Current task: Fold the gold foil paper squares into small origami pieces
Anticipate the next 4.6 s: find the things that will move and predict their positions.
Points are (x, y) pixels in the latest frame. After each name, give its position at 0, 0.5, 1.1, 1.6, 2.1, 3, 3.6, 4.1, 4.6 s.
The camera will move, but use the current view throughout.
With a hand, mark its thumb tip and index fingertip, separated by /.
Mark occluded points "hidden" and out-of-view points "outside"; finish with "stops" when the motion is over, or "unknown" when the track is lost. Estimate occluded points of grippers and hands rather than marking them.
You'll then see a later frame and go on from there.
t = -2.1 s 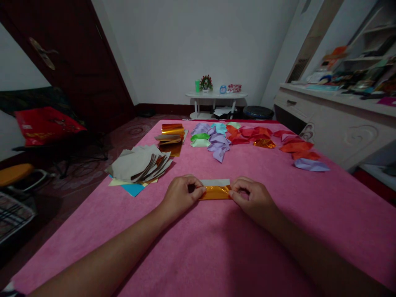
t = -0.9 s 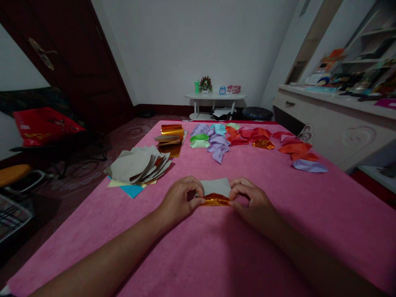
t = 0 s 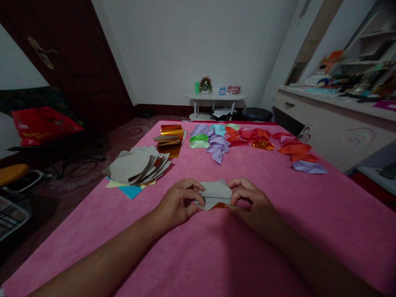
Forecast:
gold foil paper square: (215, 196) (215, 195) (212, 193) (212, 194) (217, 203) (212, 202) (211, 197) (209, 191) (178, 180)
left hand: (204, 206)/(204, 209) (206, 204)/(207, 206) (200, 196)/(199, 184) (208, 201)/(199, 193) (199, 194)/(199, 198) (199, 197)/(207, 195) (195, 193)/(202, 190) (196, 181)/(194, 192) (179, 170)/(176, 180)
right hand: (236, 206)/(235, 209) (231, 200)/(232, 206) (227, 197)/(227, 188) (225, 195)/(229, 196) (239, 195)/(233, 196) (228, 196)/(219, 189) (232, 192)/(218, 193) (223, 194)/(222, 200) (223, 211)/(219, 189)

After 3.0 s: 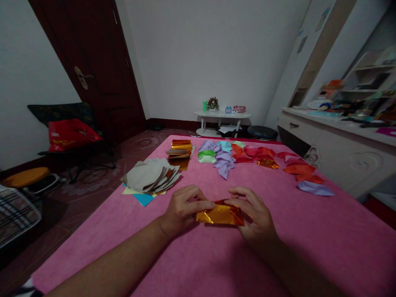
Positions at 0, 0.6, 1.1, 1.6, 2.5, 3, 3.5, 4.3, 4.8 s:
gold foil paper square: (220, 214) (218, 209) (217, 204) (189, 190) (204, 204) (207, 207) (205, 203) stops
left hand: (208, 208)/(215, 206) (203, 204)/(210, 202) (205, 193)/(202, 203) (191, 181)/(187, 191) (200, 198)/(198, 186) (199, 223)/(210, 214) (204, 222)/(209, 219) (208, 212)/(205, 216) (205, 213)/(205, 214)
right hand: (234, 210)/(226, 202) (238, 206)/(225, 205) (230, 207)/(229, 214) (229, 221)/(226, 202) (229, 219)/(215, 213) (228, 222)/(213, 211) (227, 221)/(213, 216) (214, 214)/(213, 216) (217, 215)/(216, 219)

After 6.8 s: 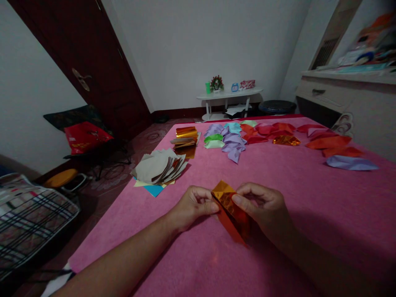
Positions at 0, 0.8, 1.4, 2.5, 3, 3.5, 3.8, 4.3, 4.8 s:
gold foil paper square: (230, 210) (228, 202) (223, 192) (232, 210) (217, 209) (228, 215) (230, 219) (229, 209) (227, 207)
left hand: (221, 208)/(222, 207) (216, 194)/(217, 198) (209, 195)/(220, 198) (214, 199)/(226, 204) (216, 193)/(217, 194) (228, 200)/(233, 205) (223, 211)/(234, 214) (226, 231)/(233, 225) (229, 234)/(232, 227)
right hand: (232, 197)/(235, 202) (232, 190)/(232, 197) (251, 177)/(250, 169) (237, 193)/(237, 195) (236, 203)/(229, 205) (249, 214)/(235, 221) (252, 222)/(238, 226) (249, 236)/(249, 236) (244, 223)/(244, 232)

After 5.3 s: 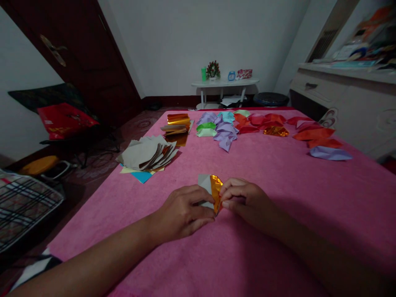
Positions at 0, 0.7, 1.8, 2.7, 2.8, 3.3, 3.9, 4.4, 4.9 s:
gold foil paper square: (212, 192) (211, 190) (212, 192) (212, 190) (212, 189) (210, 191) (210, 194) (224, 201) (224, 192)
left hand: (213, 222)/(218, 217) (210, 219)/(220, 210) (208, 203)/(209, 205) (204, 209)/(213, 209) (204, 203)/(211, 204) (197, 181)/(204, 182) (211, 185)/(220, 184) (211, 209)/(217, 202) (216, 190)/(212, 196)
right hand: (226, 202)/(223, 209) (222, 201)/(221, 206) (223, 208)/(218, 208) (215, 214)/(214, 215) (215, 210)/(214, 215) (210, 208)/(215, 217) (217, 208)/(218, 216) (243, 208)/(245, 215) (241, 194)/(244, 204)

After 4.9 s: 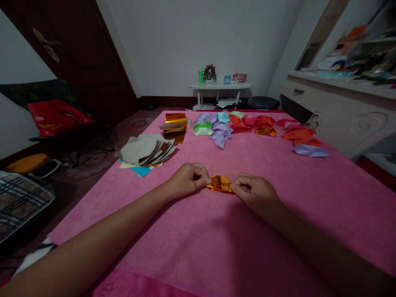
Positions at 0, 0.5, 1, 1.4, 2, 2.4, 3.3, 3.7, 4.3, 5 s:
gold foil paper square: (219, 184) (219, 185) (220, 185) (214, 166) (213, 172) (203, 158) (213, 164) stops
left hand: (211, 181)/(208, 187) (211, 184)/(204, 187) (218, 190)/(210, 184) (210, 165)/(209, 167) (217, 169)/(210, 177) (199, 156)/(196, 166) (215, 172)/(214, 162) (211, 171)/(213, 161) (206, 165)/(211, 163) (207, 162)/(204, 169)
right hand: (234, 185)/(236, 194) (236, 189)/(239, 194) (227, 192)/(232, 189) (225, 164)/(223, 174) (219, 169)/(220, 177) (231, 159)/(226, 165) (229, 164)/(231, 161) (228, 165)/(230, 161) (225, 167)/(222, 164) (223, 164)/(222, 168)

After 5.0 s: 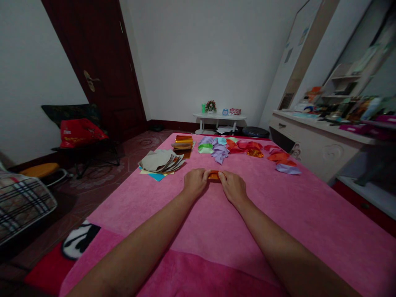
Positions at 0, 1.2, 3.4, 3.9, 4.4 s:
gold foil paper square: (213, 176) (217, 176) (262, 156) stops
right hand: (221, 173)/(221, 178) (223, 171)/(224, 180) (265, 159)/(265, 159) (266, 159)/(272, 154) unknown

